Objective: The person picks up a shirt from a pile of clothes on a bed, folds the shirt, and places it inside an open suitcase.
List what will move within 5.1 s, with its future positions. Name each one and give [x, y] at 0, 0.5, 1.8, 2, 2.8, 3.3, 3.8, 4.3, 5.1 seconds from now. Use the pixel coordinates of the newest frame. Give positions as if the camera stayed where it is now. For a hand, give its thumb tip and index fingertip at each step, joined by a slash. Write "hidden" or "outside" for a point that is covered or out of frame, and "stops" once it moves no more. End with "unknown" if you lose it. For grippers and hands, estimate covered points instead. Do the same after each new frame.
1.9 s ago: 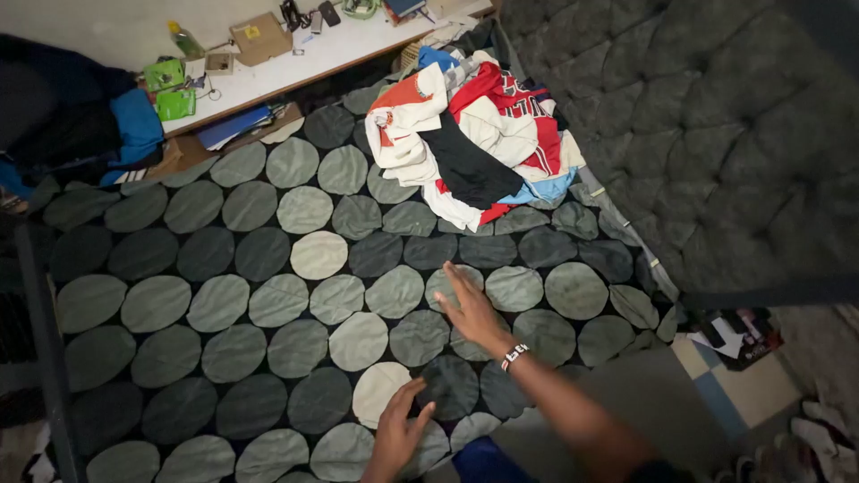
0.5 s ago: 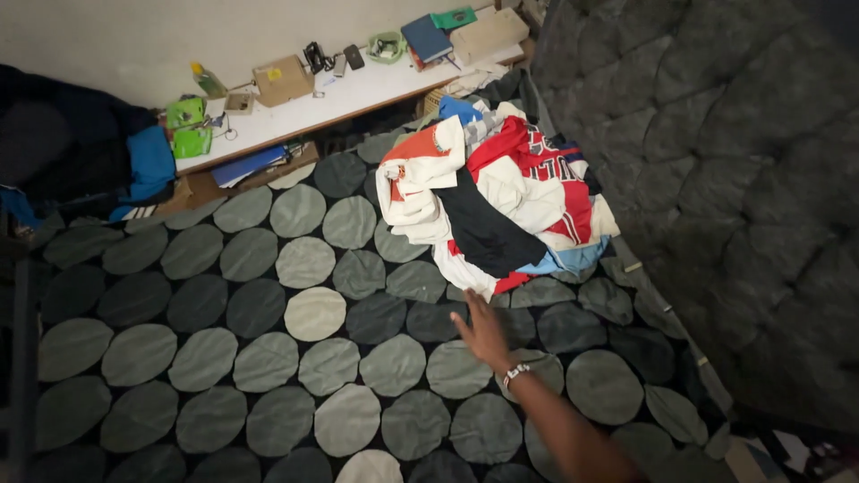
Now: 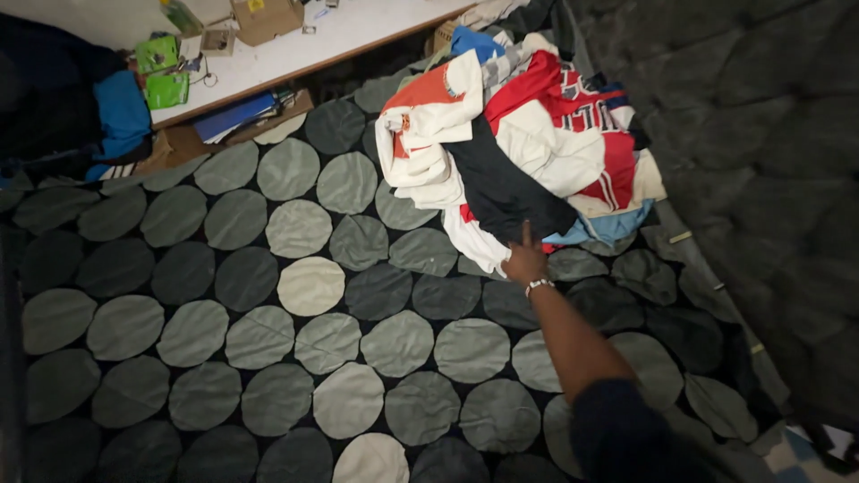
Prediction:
dark gray T-shirt: [507, 188] [480, 203] outside outside outside outside outside outside outside
right hand: [505, 263]/[510, 239] [478, 288]/[480, 285] outside outside outside outside outside outside outside

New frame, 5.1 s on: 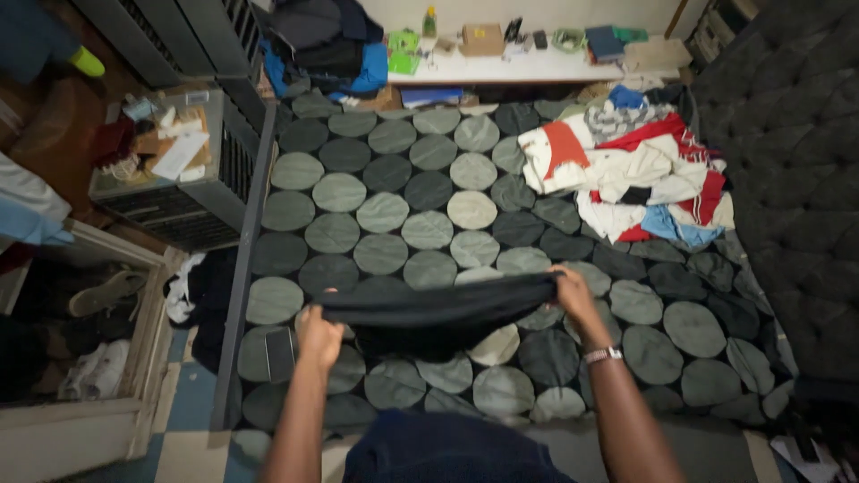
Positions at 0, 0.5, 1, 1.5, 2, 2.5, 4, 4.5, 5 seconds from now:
dark gray T-shirt: [432, 314] [417, 263] [413, 289] [410, 326] [410, 333] [403, 319] [376, 303] [369, 303] [363, 297]
smartphone: [279, 354] [279, 354] [279, 354] [279, 354] [279, 354] [279, 354] [280, 351] [191, 254] [182, 180]
left hand: [321, 299]/[331, 288] [268, 214]/[262, 196] [288, 321]/[289, 303] [300, 368]/[307, 354] [341, 387]/[340, 385] [318, 392]/[319, 389] [297, 366]/[264, 355] [212, 270]/[171, 257] [201, 195]/[161, 180]
right hand: [559, 279]/[545, 279] [590, 219]/[565, 196] [550, 284]/[535, 273] [516, 339]/[510, 341] [474, 365]/[480, 373] [465, 336]/[460, 348] [433, 313]/[432, 319] [416, 308]/[412, 315] [402, 292]/[402, 296]

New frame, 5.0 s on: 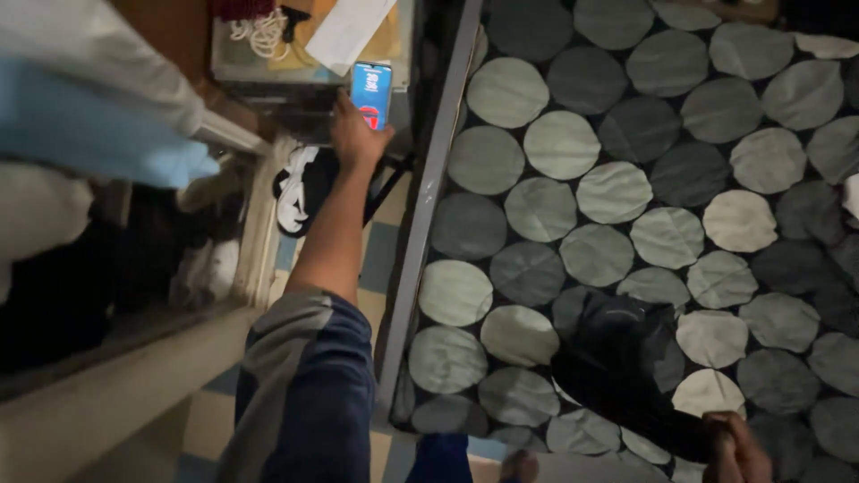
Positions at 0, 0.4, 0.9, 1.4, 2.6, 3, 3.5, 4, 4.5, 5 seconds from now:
dark gray T-shirt: [617, 365] [621, 356] [617, 348] [716, 396] outside outside outside outside [699, 322] [674, 328]
smartphone: [370, 97] [361, 47] [365, 46] [365, 46] [365, 46] [365, 46] [365, 46] [365, 46] [365, 46] hidden
left hand: [392, 127]/[339, 88] [379, 71]/[332, 37] [491, 182]/[475, 154] [684, 431]/[669, 411] [829, 395]/[840, 365] outside [807, 445]/[812, 438] outside [586, 431]/[591, 422] [592, 402]/[579, 391]
right hand: [726, 419]/[711, 412] [748, 432]/[726, 422] [723, 405]/[711, 399] [857, 457]/[839, 439] outside outside outside outside [778, 479]/[783, 475] [740, 415]/[740, 413]

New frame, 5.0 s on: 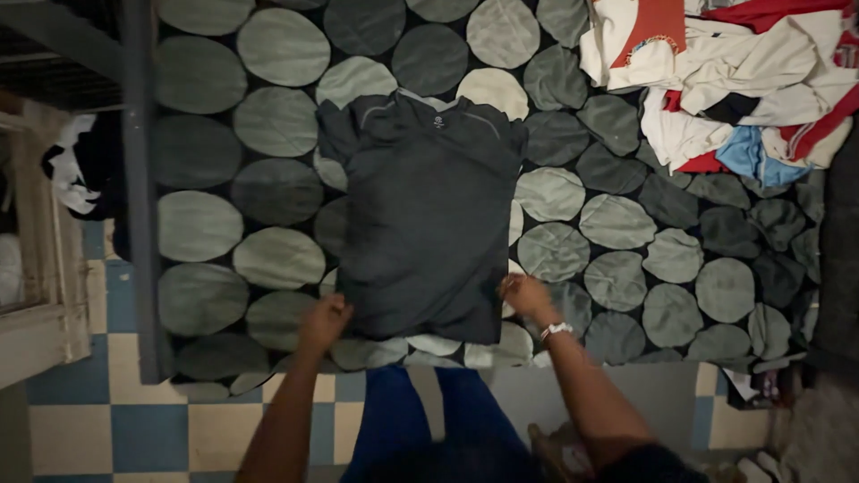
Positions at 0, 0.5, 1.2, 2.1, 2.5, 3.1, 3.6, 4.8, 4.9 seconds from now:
dark gray T-shirt: [427, 217] [426, 211] [436, 166] [435, 183] [432, 184] [424, 182] [431, 189] [426, 181] [428, 180]
left hand: [350, 306]/[340, 299] [370, 132]/[366, 128] [362, 80]/[353, 50] [350, 273]/[340, 271] [358, 299]/[346, 300] [303, 188]/[306, 189] [336, 132]/[340, 125] [311, 95]/[305, 89] [298, 83]/[292, 81]
right hand: [501, 286]/[506, 286] [510, 139]/[513, 125] [537, 103]/[554, 79] [505, 274]/[514, 274] [455, 276]/[463, 255] [336, 263]/[349, 247] [353, 265]/[355, 253] [345, 273]/[347, 268] [344, 272]/[346, 267]

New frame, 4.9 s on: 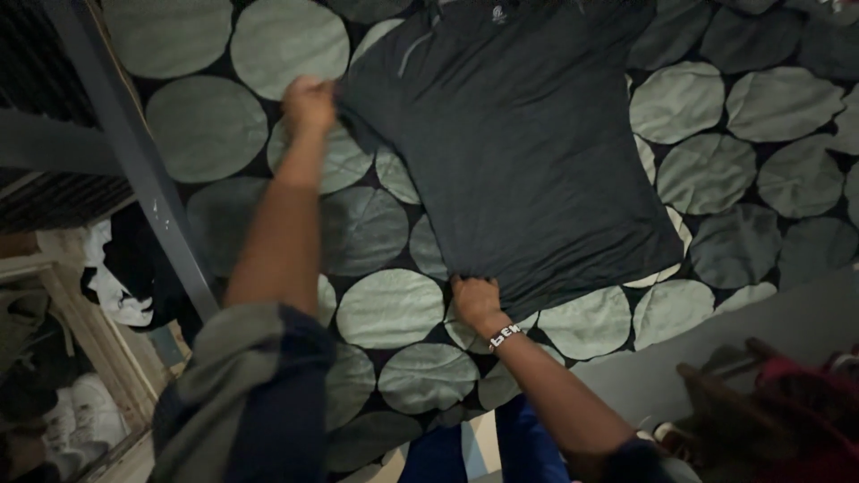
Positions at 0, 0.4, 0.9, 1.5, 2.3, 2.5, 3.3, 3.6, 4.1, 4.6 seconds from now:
dark gray T-shirt: [526, 145] [528, 150] [538, 148] [539, 158] [638, 150] [760, 305] [540, 116] [529, 133] [513, 136] [530, 130]
left hand: [324, 87]/[316, 88] [378, 202]/[379, 212] [510, 327]/[505, 301] [497, 343]/[496, 324] [526, 350]/[529, 323] outside unknown
right hand: [461, 291]/[457, 284] [456, 293]/[456, 289] [594, 279]/[585, 253] [679, 270]/[665, 258] outside/[838, 219] outside outside [627, 187]/[635, 156] [655, 186]/[667, 186] [695, 212]/[707, 182]

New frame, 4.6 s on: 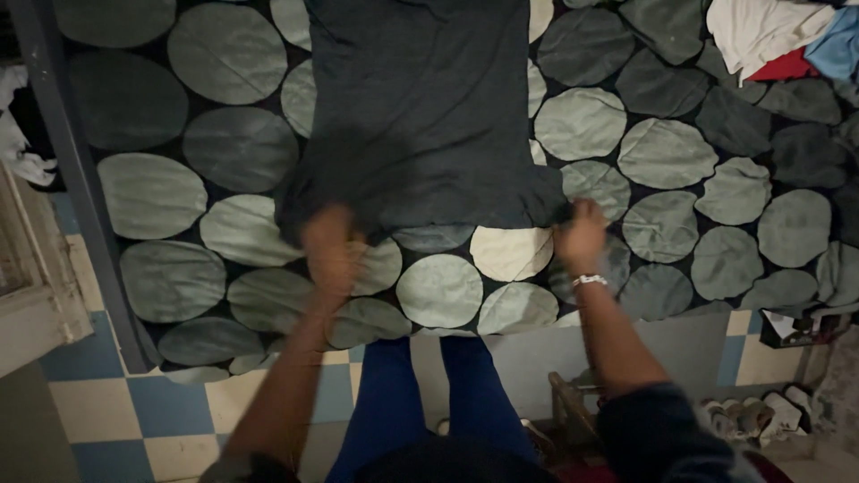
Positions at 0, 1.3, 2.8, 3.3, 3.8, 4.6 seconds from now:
dark gray T-shirt: [419, 101] [426, 112] [426, 104] [430, 106] [428, 77] [428, 92]
left hand: [356, 235]/[342, 214] [376, 241]/[368, 234] outside outside outside [321, 127]/[311, 134]
right hand: [555, 226]/[571, 202] [491, 220]/[504, 209] outside outside outside [537, 100]/[551, 81]

